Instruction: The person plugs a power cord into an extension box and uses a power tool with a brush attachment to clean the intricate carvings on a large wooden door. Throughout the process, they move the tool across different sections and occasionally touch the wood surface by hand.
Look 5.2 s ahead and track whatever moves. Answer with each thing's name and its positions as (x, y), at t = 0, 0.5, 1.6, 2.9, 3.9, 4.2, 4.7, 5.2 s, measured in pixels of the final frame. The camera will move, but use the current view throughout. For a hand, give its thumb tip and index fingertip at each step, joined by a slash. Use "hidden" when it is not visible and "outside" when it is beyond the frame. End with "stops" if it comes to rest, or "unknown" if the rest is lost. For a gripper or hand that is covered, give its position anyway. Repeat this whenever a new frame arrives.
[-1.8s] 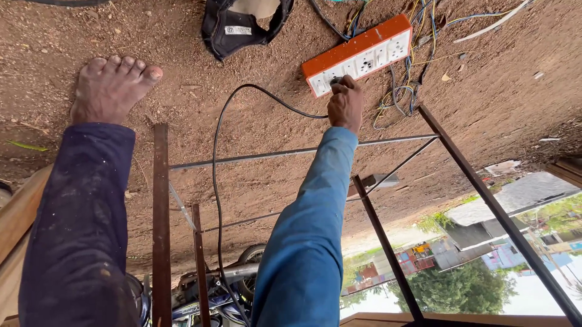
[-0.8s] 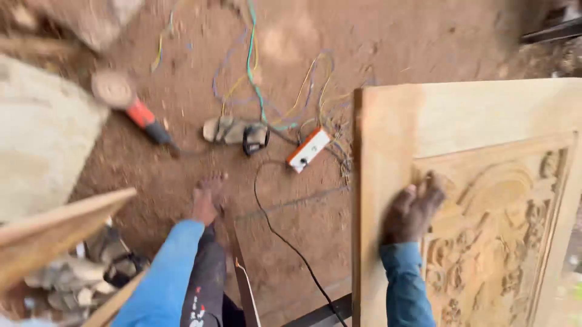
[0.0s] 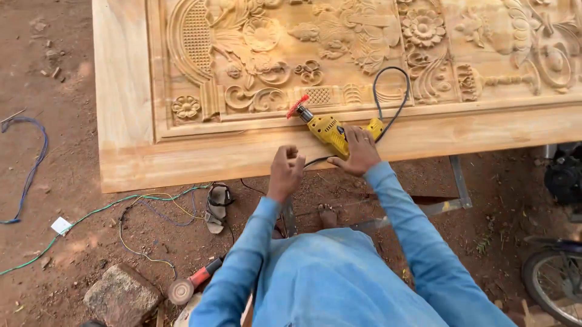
yellow power drill with red brush wheel: (335, 134) (326, 137) (365, 109) (365, 79) (323, 104) (321, 117) (314, 85) (295, 120)
left hand: (301, 156)/(295, 154) (330, 117)/(327, 119) (369, 84)/(359, 66) (374, 70)/(366, 62) (331, 78)/(317, 74) (324, 88)/(312, 81) (326, 69)/(313, 62) (302, 84)/(287, 77)
right hand: (329, 162)/(348, 125) (325, 155)/(342, 141) (363, 123)/(362, 118) (353, 98)/(359, 91) (318, 138)/(316, 131) (317, 161)/(330, 136) (312, 117)/(309, 116) (298, 158)/(304, 137)

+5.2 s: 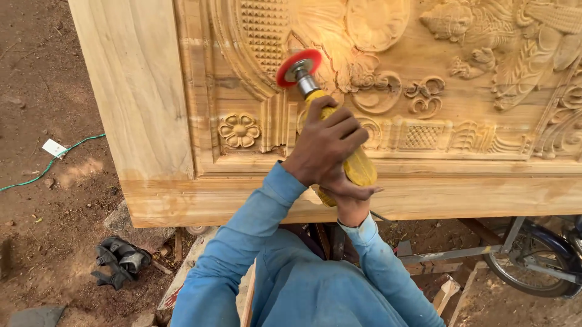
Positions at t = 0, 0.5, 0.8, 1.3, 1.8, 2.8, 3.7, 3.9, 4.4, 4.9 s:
yellow power drill with red brush wheel: (338, 144) (338, 149) (294, 98) (295, 46) (371, 2) (352, 36) (389, 7) (382, 16) outside (386, 25)
left hand: (378, 188)/(356, 143) (365, 201)/(347, 157) (335, 134)/(306, 88) (337, 85)/(309, 36) (434, 16)/outside (417, 66)/(377, 25) (473, 40)/outside (457, 45)/outside (529, 11)/outside (464, 50)/outside
right hand: (324, 184)/(341, 161) (324, 187)/(331, 167) (295, 136)/(297, 129) (293, 101)/(298, 84) (373, 69)/(380, 53) (349, 96)/(347, 78) (393, 78)/(392, 63) (376, 82)/(377, 66) (426, 53)/(427, 33) (379, 93)/(378, 78)

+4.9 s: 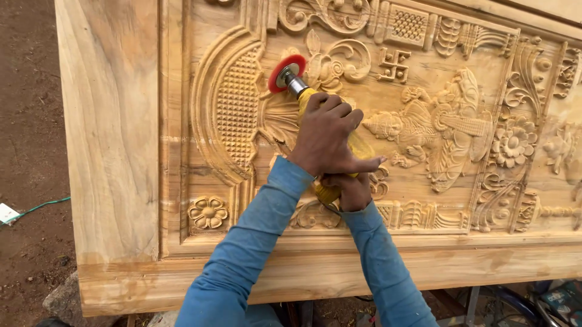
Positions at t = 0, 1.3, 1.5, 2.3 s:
yellow power drill with red brush wheel: (332, 134) (344, 50) (343, 52) (381, 63)
left hand: (384, 162)/(352, 125) (412, 64)/(374, 32) (413, 55)/(370, 35) (435, 76)/(397, 47)
right hand: (333, 180)/(332, 169) (356, 99)/(358, 78) (357, 95)/(356, 86) (357, 90)/(350, 86)

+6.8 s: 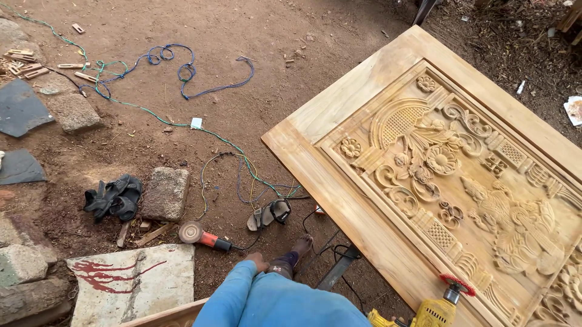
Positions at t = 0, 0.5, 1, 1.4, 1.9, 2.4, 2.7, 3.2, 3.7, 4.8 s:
yellow power drill with red brush wheel: hidden hidden (417, 324) outside outside outside outside outside outside outside
left hand: (269, 266)/(260, 263) (285, 248)/(279, 250) (313, 187)/(296, 188) (297, 169)/(294, 176) (293, 159)/(296, 164) (291, 158)/(295, 161) (289, 158)/(288, 161) (295, 164)/(298, 169) (299, 170)/(294, 175) (445, 161)/(444, 149)

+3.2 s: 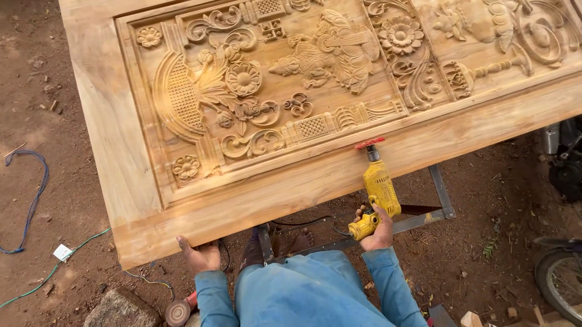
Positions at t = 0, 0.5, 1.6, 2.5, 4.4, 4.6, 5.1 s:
yellow power drill with red brush wheel: (380, 189) (378, 194) (394, 223) (361, 182) (370, 172) (372, 170) (369, 183)
left hand: (176, 240)/(185, 228) (185, 236)/(191, 235) (247, 53)/(234, 43) (242, 58)/(232, 51) unknown
right hand: (376, 207)/(371, 205) (362, 205)/(366, 204) (368, 240)/(376, 240) (341, 192)/(349, 197) (340, 183)/(347, 192) (340, 182)/(346, 192) (335, 189)/(363, 191)

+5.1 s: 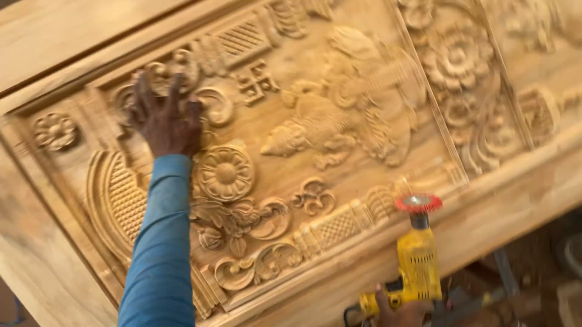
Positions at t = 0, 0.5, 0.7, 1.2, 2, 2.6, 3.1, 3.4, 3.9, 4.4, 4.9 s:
yellow power drill with red brush wheel: (417, 265) (397, 260) (402, 255) (401, 241) (387, 237) (363, 237) (353, 212) (360, 214) (366, 209) (361, 201) (366, 213)
left hand: (195, 97)/(182, 74) (188, 92)/(193, 78) (191, 91)/(196, 82) (195, 92)/(193, 85) unknown
right hand: (375, 275)/(410, 274) (364, 279)/(383, 296) (369, 274)/(391, 291) (373, 264)/(397, 274) (367, 270)/(388, 271) (360, 272)/(376, 266) (350, 244)/(349, 237) (359, 247)/(358, 233) (362, 237)/(358, 226) (354, 231)/(353, 217) (354, 242)/(348, 229)

